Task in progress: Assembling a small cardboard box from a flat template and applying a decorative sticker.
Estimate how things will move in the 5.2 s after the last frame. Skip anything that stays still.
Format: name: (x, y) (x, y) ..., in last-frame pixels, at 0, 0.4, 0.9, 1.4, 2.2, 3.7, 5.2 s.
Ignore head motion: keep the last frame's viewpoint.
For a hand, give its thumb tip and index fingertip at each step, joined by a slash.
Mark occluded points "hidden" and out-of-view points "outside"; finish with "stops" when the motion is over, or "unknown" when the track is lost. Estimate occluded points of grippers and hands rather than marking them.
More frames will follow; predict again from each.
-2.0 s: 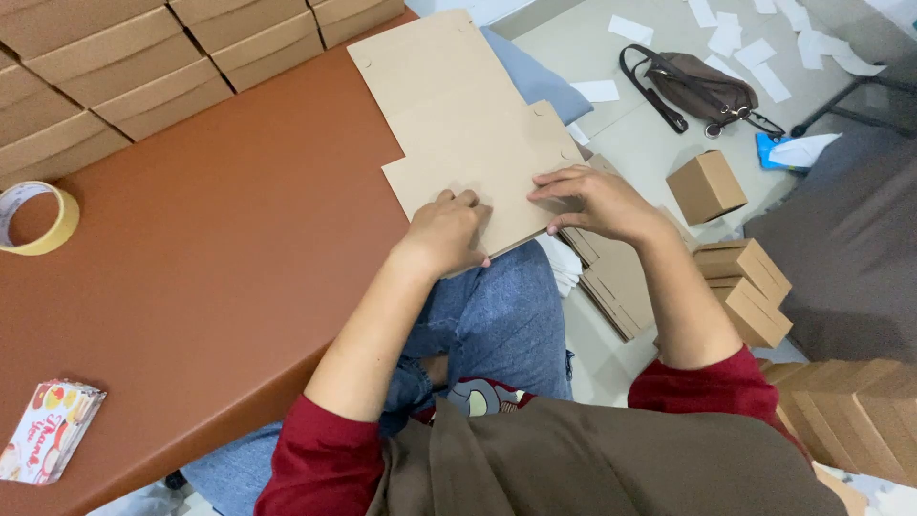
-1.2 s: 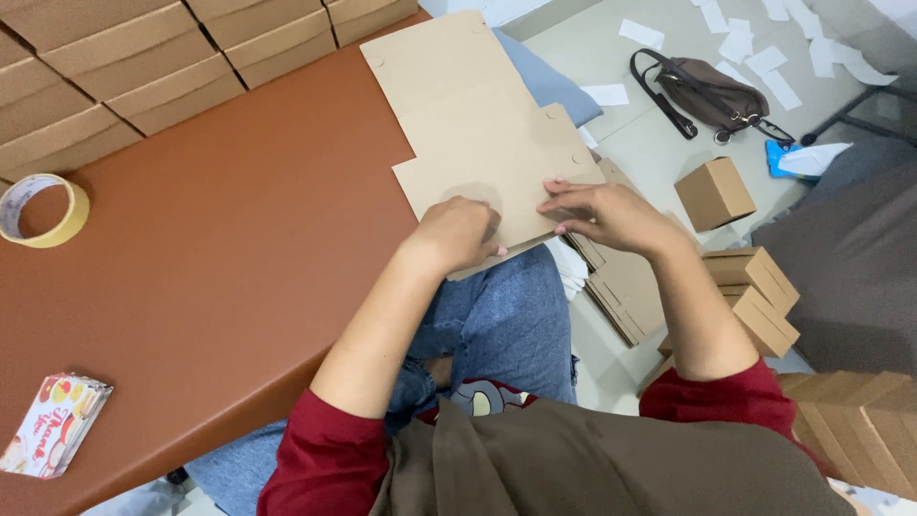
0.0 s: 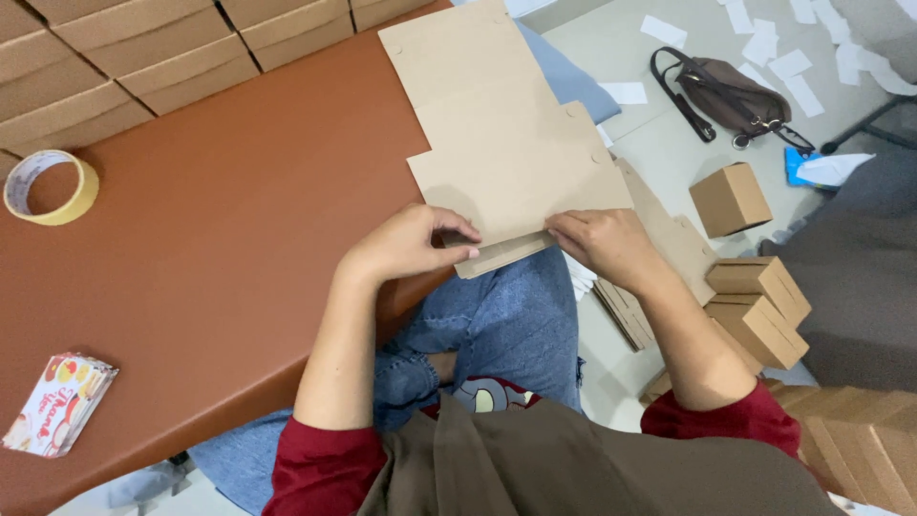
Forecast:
brown cardboard box template: (502, 132) (501, 134) (502, 133) (497, 125) (497, 127) (485, 51) (289, 228)
left hand: (472, 252)/(480, 240) (473, 252)/(480, 241) (486, 249)/(487, 235) (491, 203)/(489, 208) (499, 262)/(497, 252) (454, 316)/(458, 292) (249, 327)/(195, 308)
right hand: (556, 233)/(552, 229) (559, 234)/(555, 231) (557, 238)/(554, 235) (563, 217)/(544, 202) (553, 208)/(532, 202) (608, 130)/(560, 85) (268, 392)/(252, 327)

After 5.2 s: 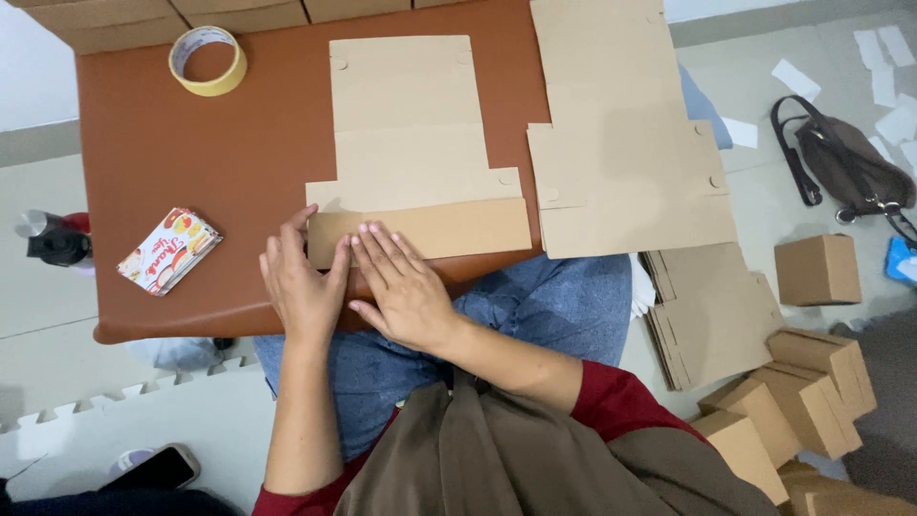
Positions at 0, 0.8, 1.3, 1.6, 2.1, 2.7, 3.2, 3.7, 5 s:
brown cardboard box template: (413, 161) (393, 179) (364, 188) (371, 190) (379, 182) (387, 185) (378, 185) (392, 185) (404, 169)
left hand: (348, 241)/(313, 207) (246, 248)/(189, 215) (412, 259)/(366, 213) (365, 229)/(318, 191) (317, 185)/(252, 150) (404, 221)/(373, 183) (402, 218)/(374, 173) (400, 217)/(374, 174) (339, 220)/(342, 225)
right hand: (347, 305)/(352, 241) (487, 270)/(463, 261) (430, 227)/(434, 186) (431, 233)/(432, 200) (432, 232)/(443, 200) (458, 205)/(477, 162) (446, 194)/(439, 162) (403, 122)/(395, 97) (502, 132)/(505, 109)

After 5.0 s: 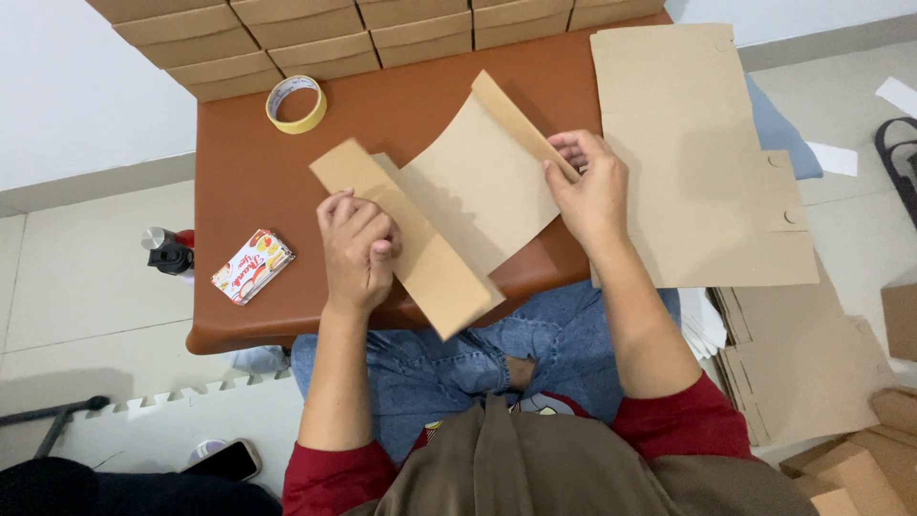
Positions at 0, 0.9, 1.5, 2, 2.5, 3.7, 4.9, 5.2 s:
brown cardboard box template: (451, 201) (425, 224) (433, 227) (427, 226) (441, 192) (442, 179) (432, 186) (426, 182)
left hand: (387, 248)/(392, 251) (451, 278)/(435, 211) (453, 282)/(435, 215) (458, 278)/(414, 194) (449, 277)/(432, 219) (455, 258)/(441, 227) (454, 282)/(443, 283) (454, 281)/(443, 276)
right hand: (549, 165)/(552, 144) (494, 262)/(494, 217) (443, 165)/(439, 138) (507, 261)/(504, 219) (524, 140)/(520, 140) (546, 209)/(526, 201) (483, 304)/(502, 262) (522, 256)/(540, 225)

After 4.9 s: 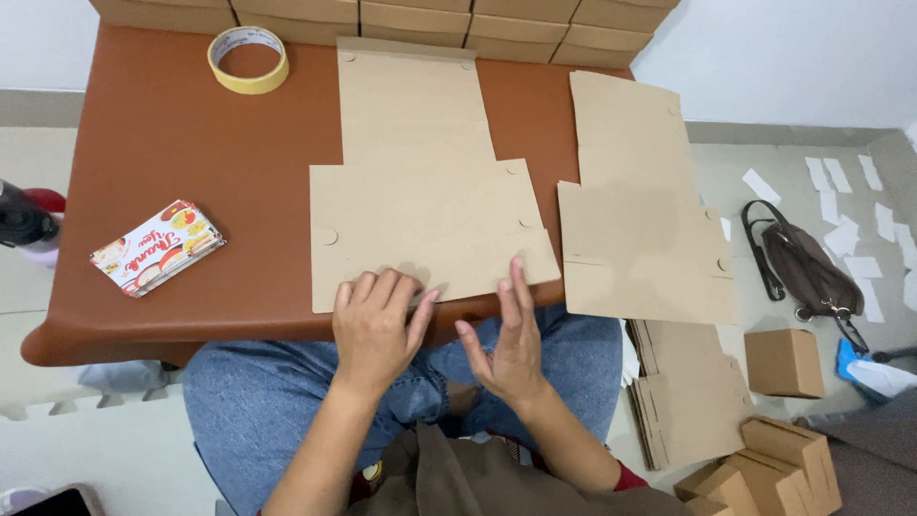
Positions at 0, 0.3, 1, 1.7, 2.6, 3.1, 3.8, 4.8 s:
brown cardboard box template: (424, 183) (415, 178) (414, 177) (406, 172) (401, 171) (400, 170) (401, 171) (400, 195)
left hand: (434, 294)/(419, 294) (433, 294)/(420, 286) (449, 287)/(443, 276) (456, 264)/(441, 197) (458, 267)/(442, 223) (457, 268)/(444, 224) (458, 270)/(446, 225) (460, 302)/(454, 261)
right hand: (462, 322)/(499, 278) (509, 274)/(535, 243) (476, 279)/(456, 246) (459, 253)/(499, 181) (459, 193)/(483, 130) (457, 188)/(481, 116) (451, 131)/(450, 119) (429, 118)/(450, 71)

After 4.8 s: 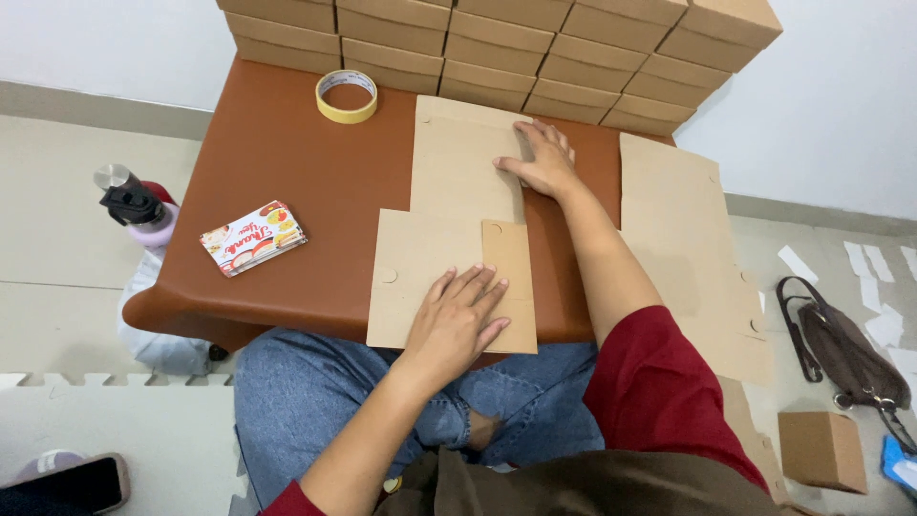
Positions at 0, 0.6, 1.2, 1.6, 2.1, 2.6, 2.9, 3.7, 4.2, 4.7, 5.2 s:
brown cardboard box template: (461, 224) (462, 223) (461, 221) (463, 225) (474, 218) (487, 214) (497, 214) (500, 210) (511, 208) stops
left hand: (508, 324)/(506, 286) (509, 323)/(506, 286) (508, 316)/(505, 278) (510, 324)/(507, 286) (514, 314)/(513, 278) (395, 329)/(375, 339) (469, 331)/(463, 305) (472, 296)/(407, 242) (475, 301)/(492, 262) (474, 252)/(463, 215) (473, 238)/(467, 168)
right hand: (494, 162)/(516, 125) (495, 161)/(506, 116) (480, 124)/(503, 107) (506, 154)/(517, 142) (517, 299)/(533, 249) (497, 326)/(517, 270) (497, 323)/(517, 268) (505, 329)/(488, 299) (505, 325)/(503, 276) (490, 316)/(486, 267) (490, 317)/(487, 269)

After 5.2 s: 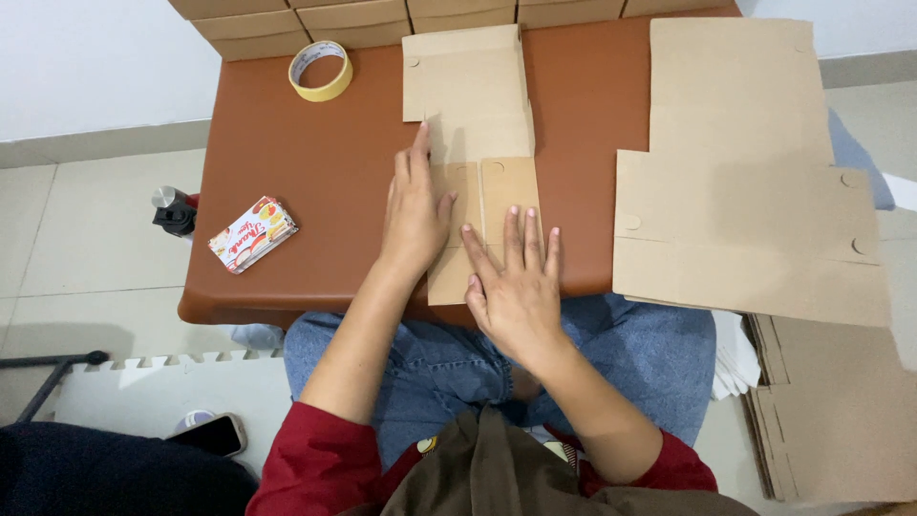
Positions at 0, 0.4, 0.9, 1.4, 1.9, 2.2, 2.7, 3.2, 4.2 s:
brown cardboard box template: (477, 162) (477, 160) (476, 186) (477, 193) (477, 194) (475, 195) (475, 195) (472, 203) (419, 200)
left hand: (451, 198)/(422, 124) (452, 170)/(438, 129) (454, 145)/(425, 140) (445, 169)/(439, 135) (433, 108)/(425, 85) (425, 109)/(383, 70) (414, 119)/(416, 54) (406, 85)/(407, 70) (485, 235)/(474, 182)
right hand: (473, 281)/(463, 230) (444, 298)/(462, 227) (463, 328)/(464, 264) (458, 339)/(463, 273) (460, 340)/(464, 274) (468, 341)/(463, 271) (478, 347)/(462, 270) (510, 321)/(472, 290) (596, 231)/(596, 207)

